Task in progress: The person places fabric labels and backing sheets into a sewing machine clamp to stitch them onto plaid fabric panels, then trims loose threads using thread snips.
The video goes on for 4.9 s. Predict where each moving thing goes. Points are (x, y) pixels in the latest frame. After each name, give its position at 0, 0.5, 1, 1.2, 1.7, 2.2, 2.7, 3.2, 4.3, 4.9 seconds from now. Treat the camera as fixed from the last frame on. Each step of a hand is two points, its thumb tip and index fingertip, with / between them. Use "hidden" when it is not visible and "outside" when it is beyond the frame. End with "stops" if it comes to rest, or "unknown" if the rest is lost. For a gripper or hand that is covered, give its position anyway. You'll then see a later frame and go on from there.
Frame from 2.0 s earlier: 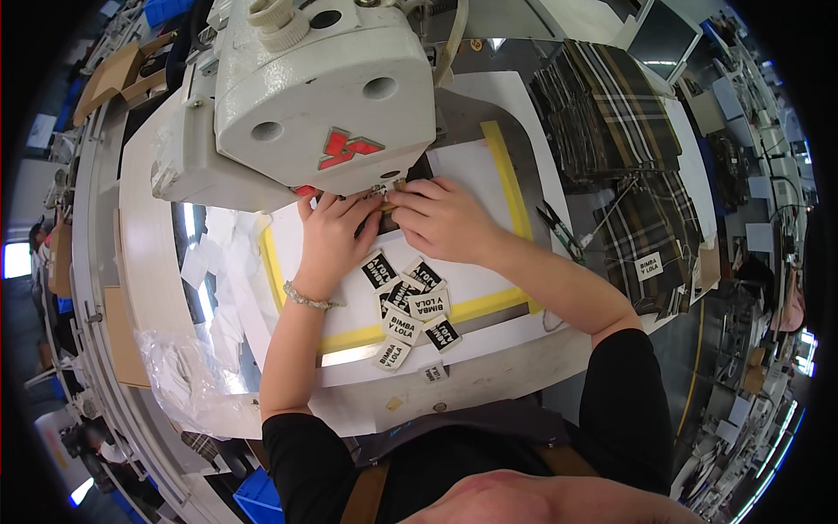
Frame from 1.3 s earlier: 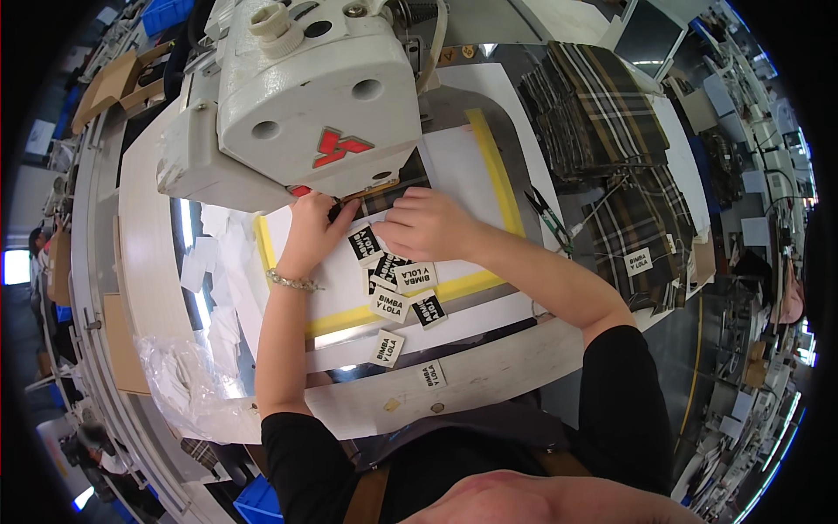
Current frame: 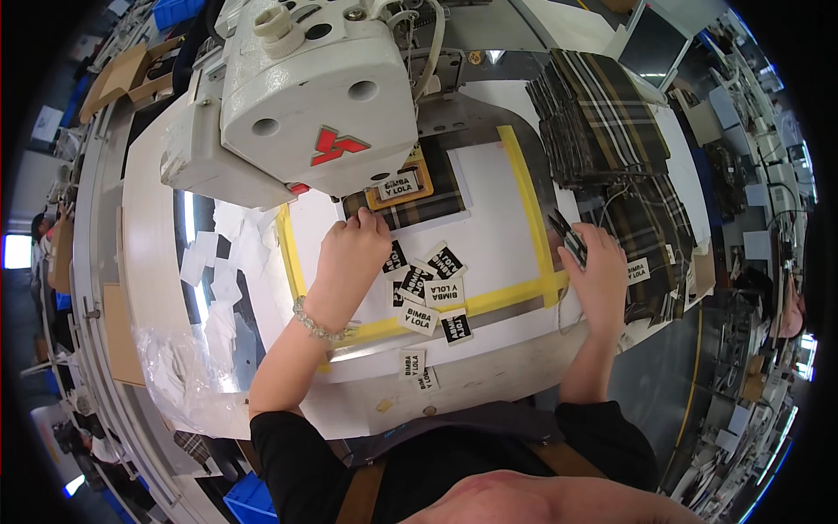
plaid fabric panel with label: (403, 191) (404, 190) (398, 193) (384, 205) (427, 351) (420, 364) (409, 372) (414, 381) (412, 385) (444, 428)
green and black thread snips: (571, 240) (563, 241) (530, 212) (495, 192) (457, 218) (451, 218) (435, 251) (423, 279) (433, 272) (428, 271)
left hand: (365, 237)/(368, 220) (368, 233)/(370, 231) (380, 237)/(391, 222) (404, 261)/(426, 248) (454, 420)/(466, 418) (446, 456)/(447, 450) (424, 473)/(430, 464) (427, 484)/(431, 477) (435, 486)/(436, 480) (438, 503)/(430, 494)
right hand: (564, 251)/(575, 228) (561, 237)/(565, 226) (543, 228)/(519, 203) (505, 212)/(476, 192) (457, 217)/(436, 200) (461, 217)/(425, 194) (440, 255)/(426, 264) (430, 284)/(402, 271) (445, 274)/(419, 267) (447, 277)/(413, 273)

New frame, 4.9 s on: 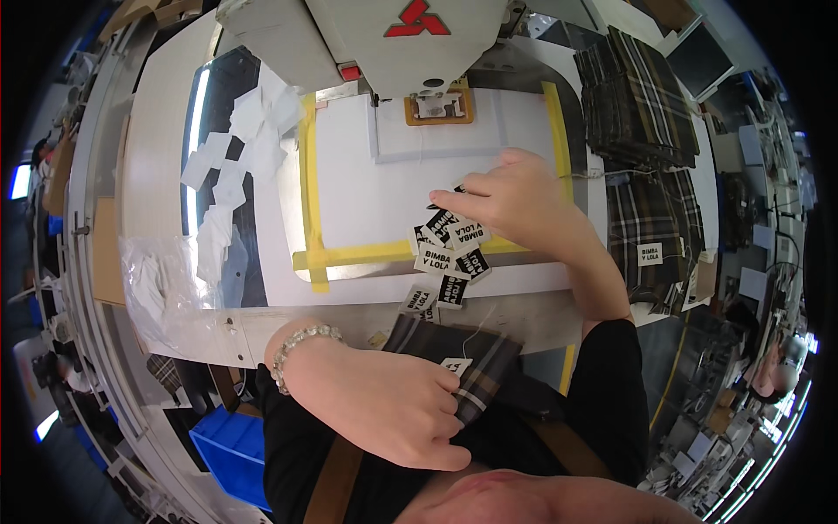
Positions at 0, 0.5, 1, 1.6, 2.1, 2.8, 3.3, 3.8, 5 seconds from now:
plaid fabric panel with label: (448, 367) (448, 288) (450, 231) (500, 203) (630, 244) (631, 232) stops
green and black thread snips: (456, 198) (504, 143) (521, 145) (521, 145) (521, 145) (516, 144) (554, 132) stops
small white backing sheet: hidden hidden hidden hidden hidden (246, 138) (266, 146) (445, 130) (429, 139)
left hand: (433, 452)/(426, 440) (424, 300)/(456, 280) (389, 321)/(406, 341) (424, 305)/(440, 303) (374, 242)/(384, 227) (269, 145)/(239, 123) (282, 142)/(271, 142) (436, 140)/(444, 113) (416, 178)/(425, 168)
right hand: (472, 209)/(439, 198) (491, 162)/(482, 131) (553, 158)/(446, 203) (561, 227)/(534, 176) (675, 263)/(685, 239) (532, 172)/(532, 141) (560, 154)/(572, 145) (451, 144)/(455, 138) (456, 172)/(455, 162)

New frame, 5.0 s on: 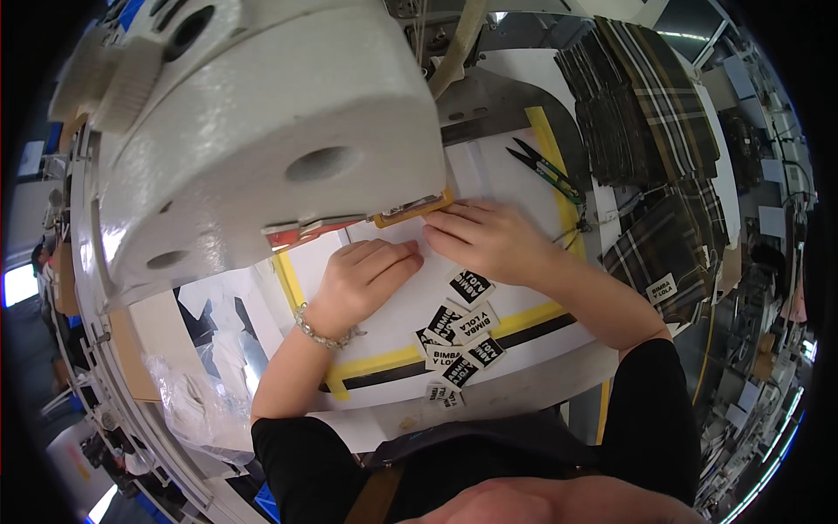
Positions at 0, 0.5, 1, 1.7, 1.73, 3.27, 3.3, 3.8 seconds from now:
small white backing sheet: (406, 229) (418, 237) (419, 241) (413, 194) stops
left hand: (404, 270)/(411, 260) (394, 259)/(403, 238) (399, 269)/(406, 256) (398, 259)/(405, 249) (398, 258)/(404, 247) (396, 247)/(405, 228) (401, 246)/(407, 223) (454, 260)/(447, 218)
right hand: (447, 251)/(443, 242) (433, 275)/(428, 258) (439, 275)/(435, 261) (431, 295)/(428, 285) (432, 293)/(428, 283) (427, 266)/(417, 243) (426, 266)/(416, 241) (419, 272)/(402, 234)

